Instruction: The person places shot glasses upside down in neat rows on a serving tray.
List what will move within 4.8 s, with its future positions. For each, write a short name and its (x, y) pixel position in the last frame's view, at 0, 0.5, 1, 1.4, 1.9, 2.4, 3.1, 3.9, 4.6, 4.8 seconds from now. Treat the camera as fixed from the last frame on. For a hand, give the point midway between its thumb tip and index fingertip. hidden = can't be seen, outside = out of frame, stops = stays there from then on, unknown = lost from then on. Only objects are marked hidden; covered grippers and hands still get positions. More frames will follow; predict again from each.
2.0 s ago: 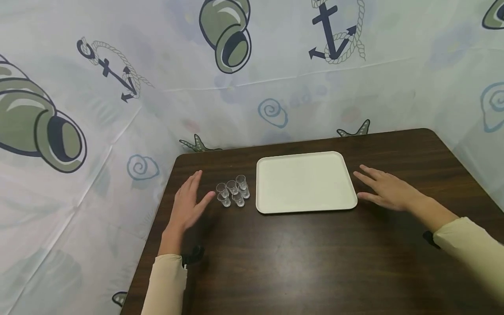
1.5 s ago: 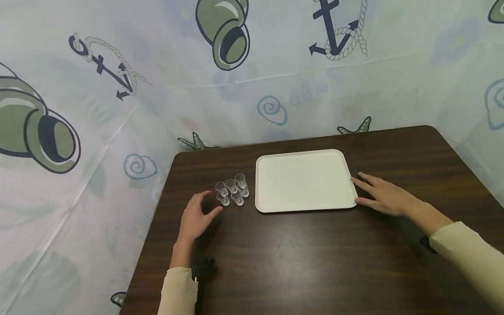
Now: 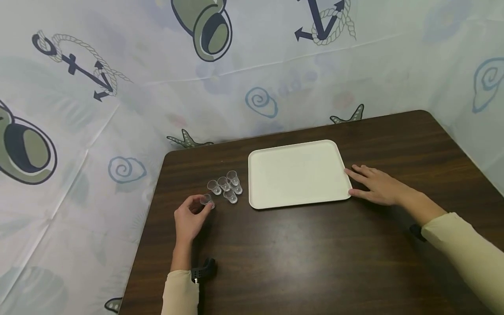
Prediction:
clear shot glass: (207, 201) (194, 195) (203, 169) (227, 155) (257, 161) hidden hidden (278, 161) stops
left hand: (202, 200) (189, 194) (199, 168) (225, 154) (254, 161) (267, 164) (269, 165) (275, 160) (217, 144) (202, 163)

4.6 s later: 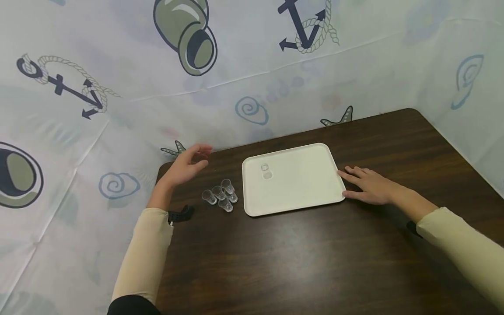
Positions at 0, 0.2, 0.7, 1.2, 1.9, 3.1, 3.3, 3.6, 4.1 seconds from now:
clear shot glass: (209, 197) (209, 197) (209, 197) (208, 196) (202, 198) (198, 166) (204, 167) (218, 166) (241, 171)
left hand: (205, 155) (192, 174) (200, 197) (205, 198) (196, 197) (194, 168) (201, 168) (214, 167) (236, 172)

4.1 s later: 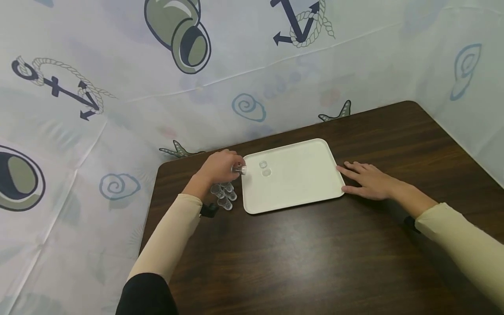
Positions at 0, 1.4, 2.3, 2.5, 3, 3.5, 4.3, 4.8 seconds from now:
clear shot glass: (239, 169) hidden (251, 173) stops
left hand: (234, 170) (246, 174) (238, 168) (232, 163) (205, 165) (200, 185) (216, 189) (216, 190)

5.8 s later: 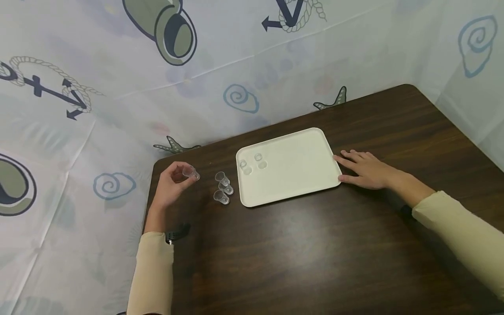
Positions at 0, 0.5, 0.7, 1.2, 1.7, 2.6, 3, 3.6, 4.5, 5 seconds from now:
clear shot glass: (191, 173) (203, 158) (215, 154) (244, 153) hidden hidden hidden (270, 161) stops
left hand: (188, 174) (201, 158) (213, 155) (242, 154) (262, 161) (262, 163) (266, 160) (257, 153) (200, 178) (214, 201)

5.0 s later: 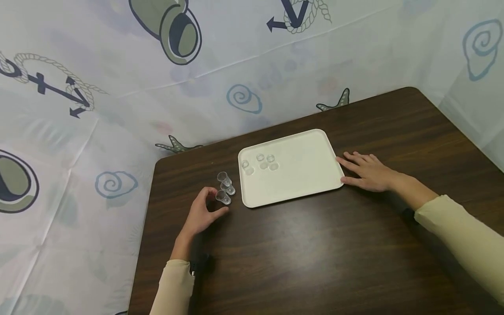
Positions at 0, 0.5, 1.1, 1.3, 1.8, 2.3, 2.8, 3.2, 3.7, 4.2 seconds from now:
clear shot glass: (223, 198) (223, 198) (216, 200) (209, 200) (190, 185) (193, 166) (213, 160) (232, 165) (245, 173) hidden
left hand: (216, 201) (219, 199) (212, 201) (206, 200) (186, 186) (189, 169) (207, 161) (226, 166) (236, 172) (242, 176)

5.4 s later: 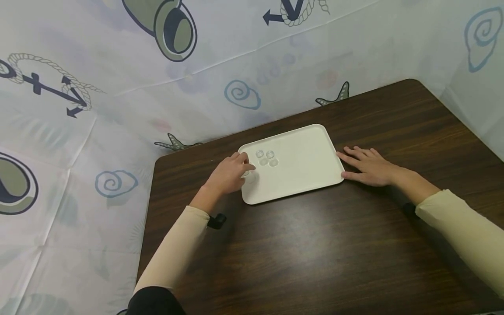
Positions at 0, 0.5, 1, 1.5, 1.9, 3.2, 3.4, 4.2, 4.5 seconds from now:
clear shot glass: (223, 176) (223, 176) (223, 176) (223, 176) (223, 175) (204, 165) (206, 159) (239, 161) (252, 167)
left hand: (242, 173) (223, 162) (207, 167) (216, 173) (220, 176) (196, 164) (200, 158) (238, 161) (246, 166)

